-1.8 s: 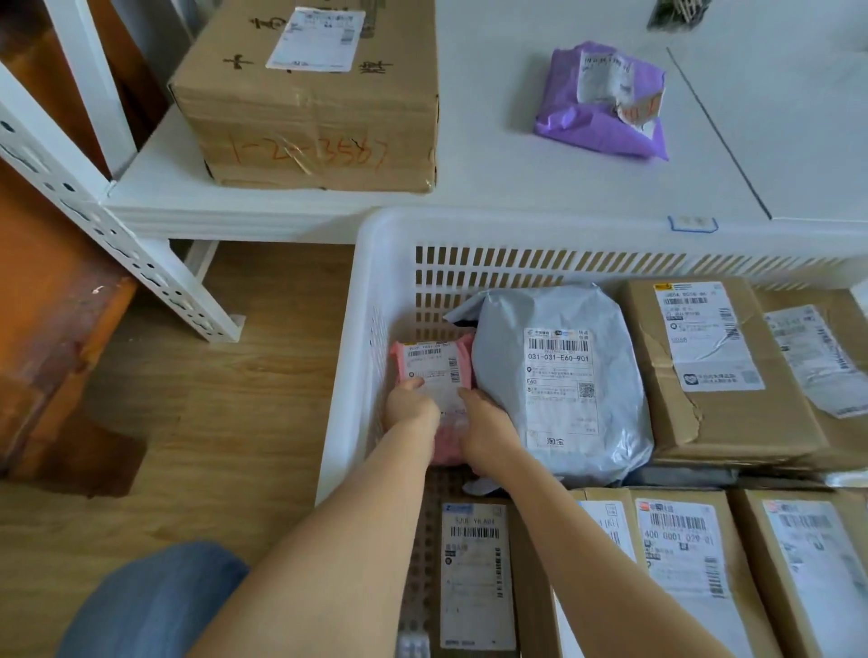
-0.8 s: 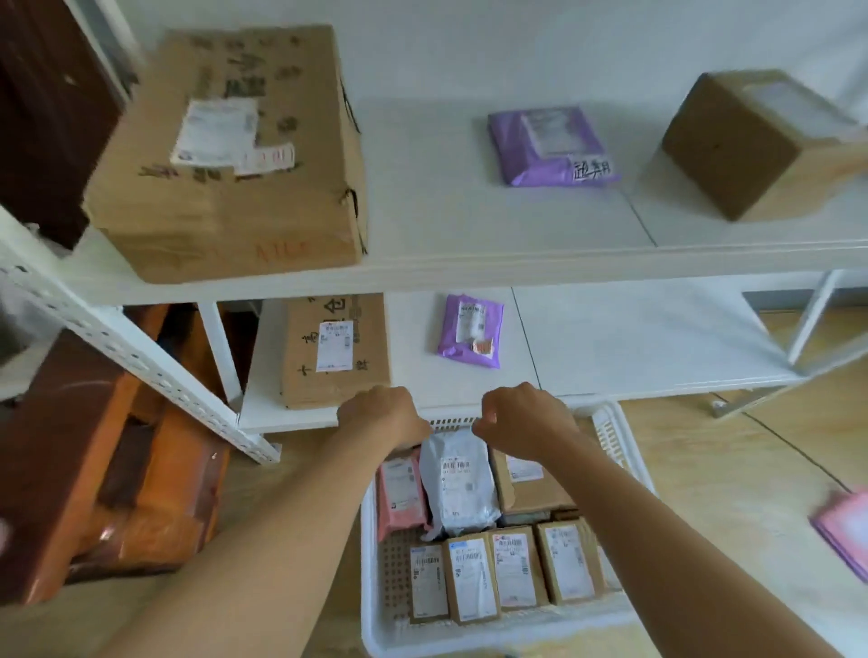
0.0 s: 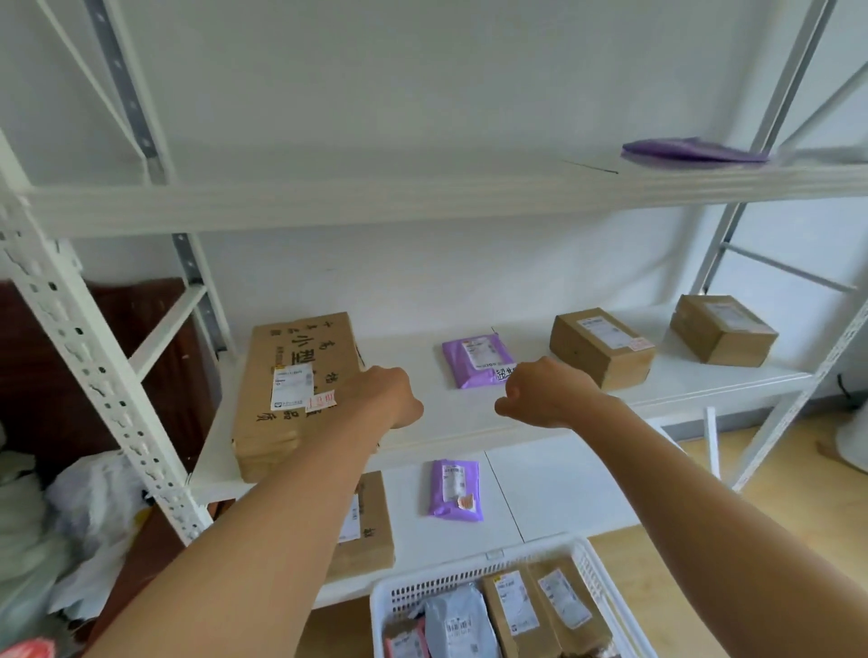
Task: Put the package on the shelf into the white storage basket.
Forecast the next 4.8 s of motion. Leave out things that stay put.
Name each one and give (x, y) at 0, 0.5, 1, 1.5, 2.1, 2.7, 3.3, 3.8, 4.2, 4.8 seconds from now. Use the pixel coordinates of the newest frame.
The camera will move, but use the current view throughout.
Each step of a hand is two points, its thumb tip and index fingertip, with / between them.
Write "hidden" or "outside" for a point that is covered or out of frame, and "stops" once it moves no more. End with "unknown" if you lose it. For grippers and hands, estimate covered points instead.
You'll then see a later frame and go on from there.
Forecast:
large pink mailer bag: (851, 645) (851, 645) (851, 645) (851, 645) (851, 645) (851, 645) (851, 645) (851, 645) (856, 634) outside
left hand: (404, 399)/(395, 406) (565, 418)/(550, 413) (724, 439)/(701, 434) (792, 401)/(779, 402) outside outside (858, 570)/(843, 560) (830, 624)/(818, 596) (847, 629)/(842, 605) outside
right hand: (495, 398)/(518, 406) (703, 421)/(699, 423) outside outside outside outside outside outside outside outside

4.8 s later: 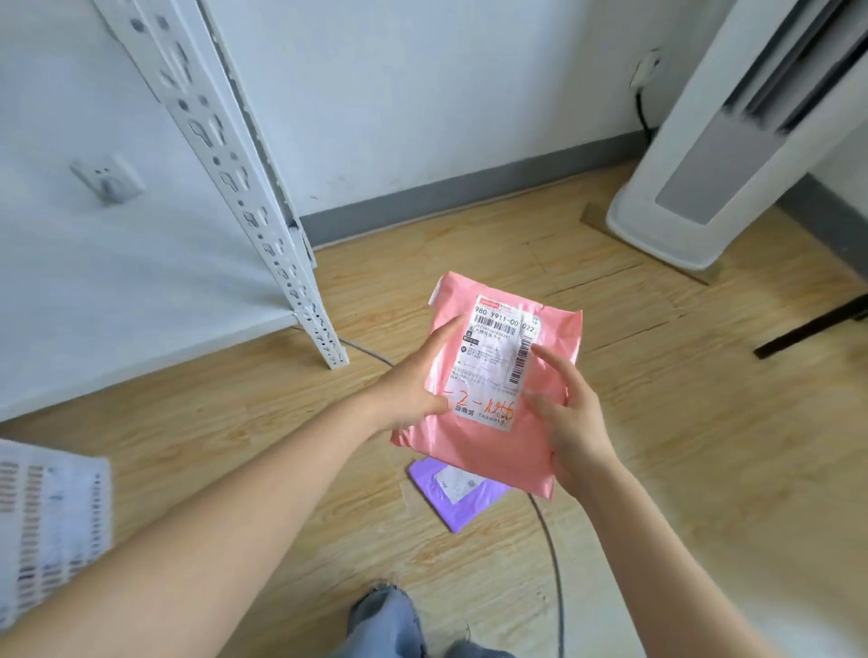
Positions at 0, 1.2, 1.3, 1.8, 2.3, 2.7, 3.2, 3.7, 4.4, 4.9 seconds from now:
large pink mailer bag: (491, 380) hidden hidden hidden hidden hidden hidden outside outside outside

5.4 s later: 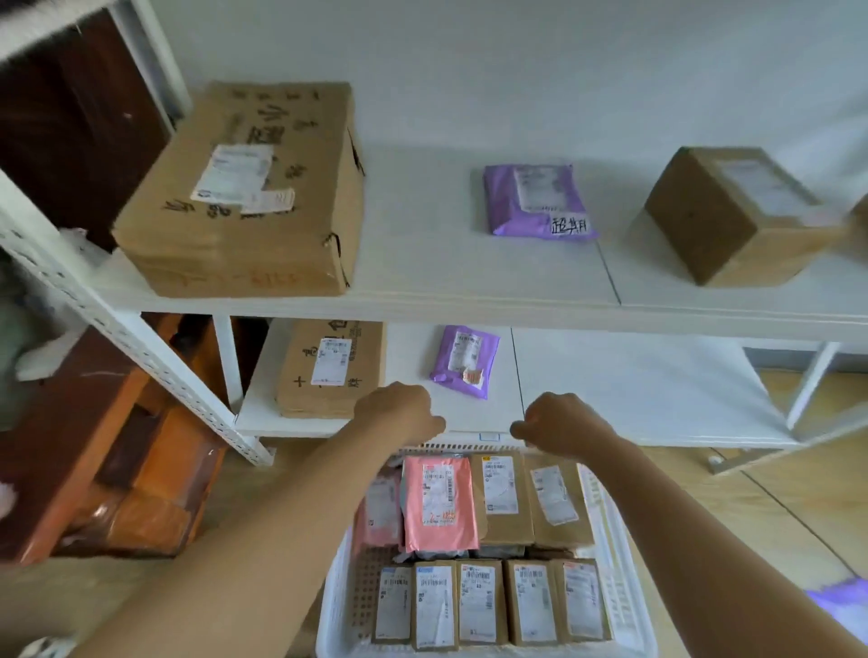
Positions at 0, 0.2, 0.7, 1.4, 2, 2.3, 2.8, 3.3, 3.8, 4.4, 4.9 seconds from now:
flat purple mailer bag: (844, 604) (844, 604) (844, 604) (844, 604) (844, 604) (844, 604) (844, 604) (844, 604) (844, 604) (844, 604) (849, 621)
left hand: (437, 417)/(418, 424) (444, 341)/(415, 350) (498, 144)/(472, 159) outside/(773, 434) outside outside outside outside outside outside (843, 607)/(837, 581)
right hand: (513, 425)/(532, 441) (553, 363)/(569, 385) (772, 148)/(773, 168) unknown

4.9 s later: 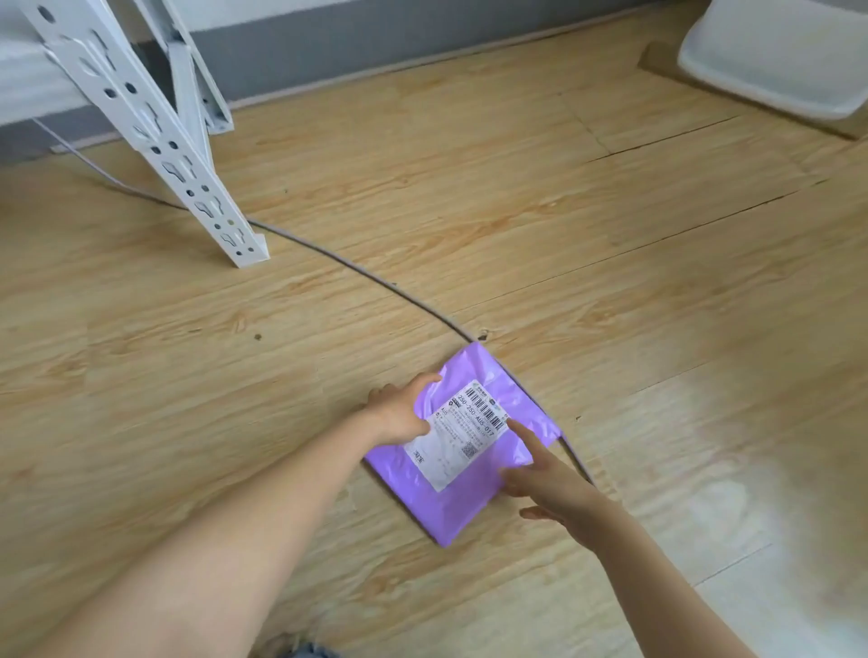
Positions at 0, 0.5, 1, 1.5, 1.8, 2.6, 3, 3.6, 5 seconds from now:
flat purple mailer bag: (461, 441) (474, 360) hidden hidden hidden hidden hidden hidden outside
left hand: (424, 424)/(434, 376) (429, 347)/(461, 293) unknown
right hand: (499, 473)/(495, 420) (536, 376)/(529, 309) unknown

